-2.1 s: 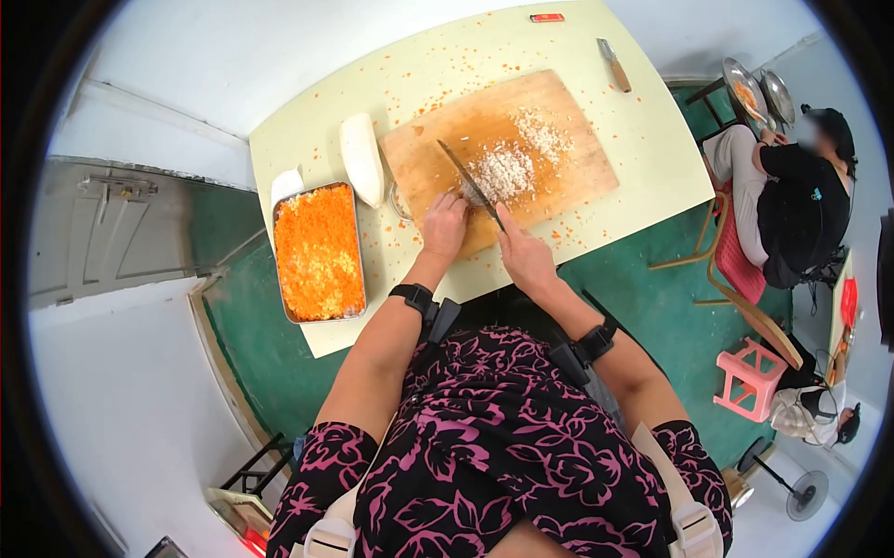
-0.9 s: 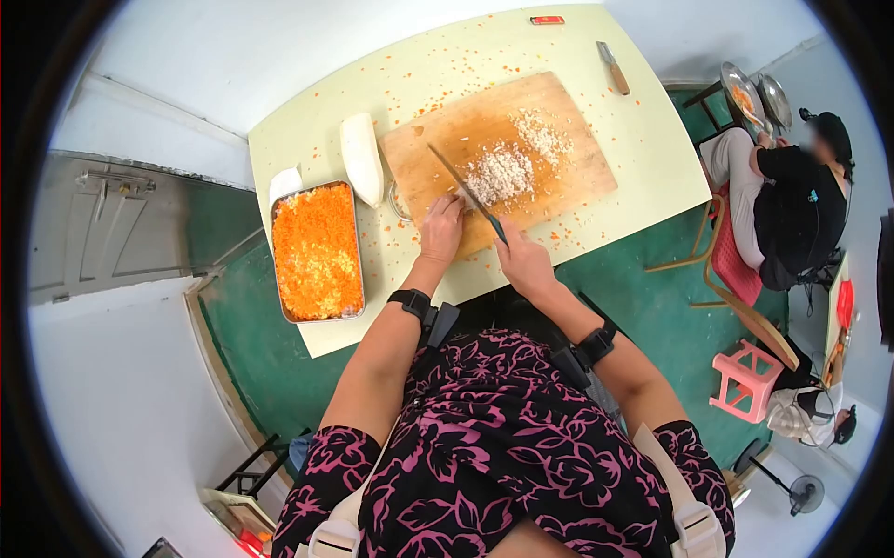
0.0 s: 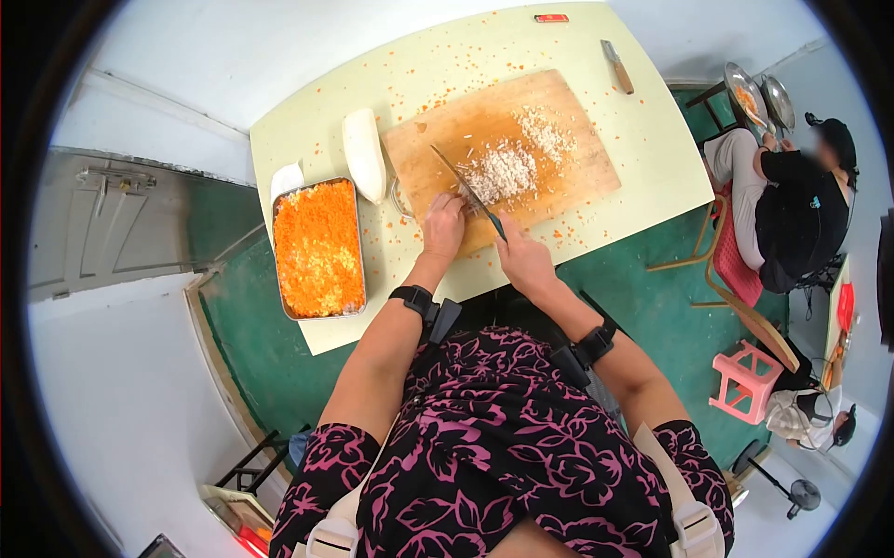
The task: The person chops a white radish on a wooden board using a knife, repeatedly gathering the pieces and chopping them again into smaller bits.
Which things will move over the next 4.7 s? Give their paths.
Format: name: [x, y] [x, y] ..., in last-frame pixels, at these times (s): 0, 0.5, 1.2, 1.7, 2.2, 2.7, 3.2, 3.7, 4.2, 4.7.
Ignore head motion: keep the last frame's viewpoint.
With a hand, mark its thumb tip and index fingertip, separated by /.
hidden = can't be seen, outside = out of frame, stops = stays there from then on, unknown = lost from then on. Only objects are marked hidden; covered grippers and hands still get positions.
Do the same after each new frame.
long dark kitchen knife: [472, 194] [475, 189] [470, 195] [468, 191] [474, 183] [483, 179] [477, 180] [479, 183] [478, 187] [486, 183]
right hand: [498, 239]/[506, 208] [500, 234]/[508, 207] [499, 237]/[505, 208] [497, 237]/[501, 207] [501, 235]/[509, 206] [506, 228]/[513, 201] [503, 229]/[510, 201] [502, 230]/[509, 202] [504, 230]/[511, 203] [511, 225]/[517, 200]

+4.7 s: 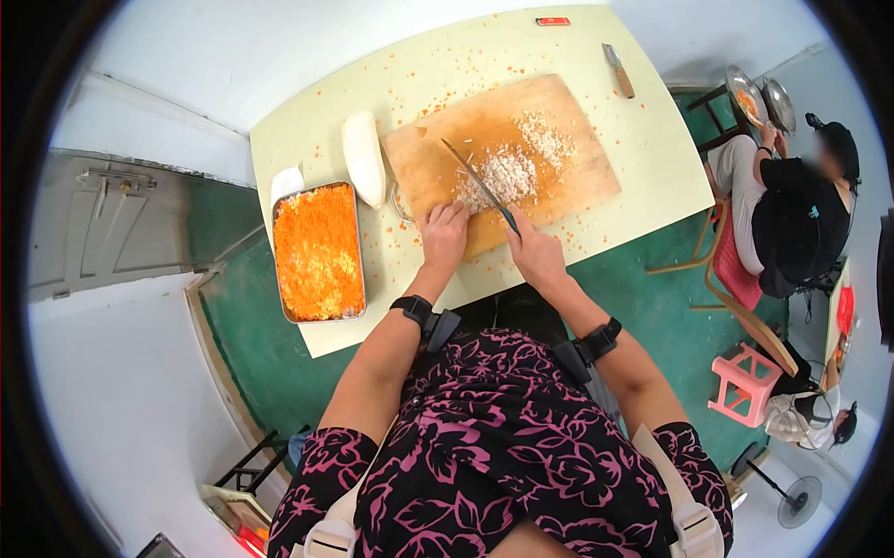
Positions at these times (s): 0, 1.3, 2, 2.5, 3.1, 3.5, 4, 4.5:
long dark kitchen knife: [485, 188] [499, 179] [539, 179] [534, 176] [535, 172] [535, 179] [543, 188] [533, 189]
left hand: [466, 217]/[467, 210] [466, 215]/[463, 206] [467, 155]/[463, 153] [457, 122]/[452, 125] [463, 147]/[460, 149] [467, 168]/[469, 166] [455, 164]/[454, 162] [458, 173]/[456, 168]
right hand: [509, 230]/[515, 206] [521, 228]/[527, 204] [556, 231]/[563, 211] [556, 224]/[560, 207] [557, 220]/[561, 204] [554, 229]/[561, 212] [559, 239]/[566, 222] [551, 241]/[557, 223]

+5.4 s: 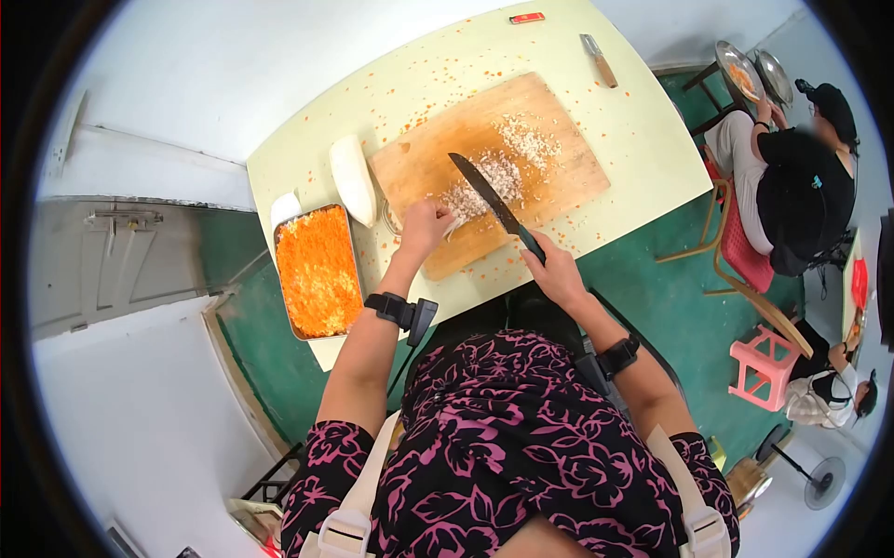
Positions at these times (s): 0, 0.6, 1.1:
long dark kitchen knife: [499, 206] [469, 221] [487, 207]
left hand: [450, 218]/[446, 215] [451, 232]/[442, 218] [440, 200]/[438, 193]
right hand: [525, 252]/[529, 233] [500, 266]/[503, 240] [515, 254]/[519, 231]

